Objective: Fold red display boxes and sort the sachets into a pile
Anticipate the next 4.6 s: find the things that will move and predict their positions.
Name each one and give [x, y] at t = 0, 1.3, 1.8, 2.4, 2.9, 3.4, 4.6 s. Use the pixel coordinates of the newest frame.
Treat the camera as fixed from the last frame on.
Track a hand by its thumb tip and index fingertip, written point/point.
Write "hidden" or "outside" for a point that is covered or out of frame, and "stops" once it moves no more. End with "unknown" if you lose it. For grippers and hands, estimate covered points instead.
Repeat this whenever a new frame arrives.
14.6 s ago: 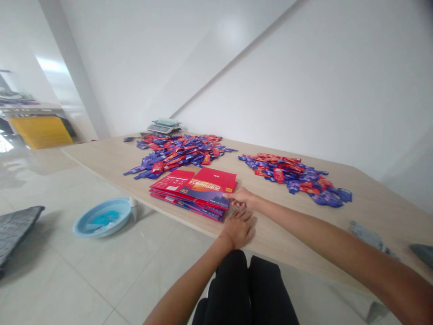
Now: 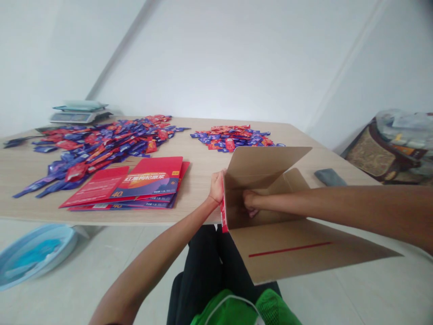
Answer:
red cardboard display box: hidden hidden [250, 192] [242, 189] [233, 167] [199, 126] [172, 133]

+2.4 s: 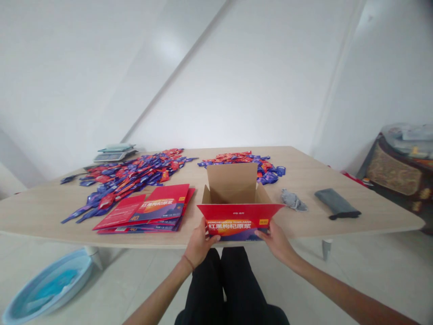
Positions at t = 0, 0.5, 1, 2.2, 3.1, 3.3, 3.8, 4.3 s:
red cardboard display box: [236, 210] [228, 191] [202, 158] [183, 164] stops
left hand: [222, 238]/[215, 219] [211, 210]/[206, 198] [189, 176]/[184, 170] [174, 174]/[170, 172] [166, 177]/[165, 174] [170, 186]/[175, 179] [209, 233]/[218, 221] [210, 236]/[217, 223]
right hand: [257, 229]/[258, 217] [245, 207]/[247, 194] [218, 170]/[220, 161] [195, 171]/[198, 163] [204, 180]/[202, 176] [212, 189]/[209, 186] [235, 220]/[230, 213] [236, 225]/[233, 216]

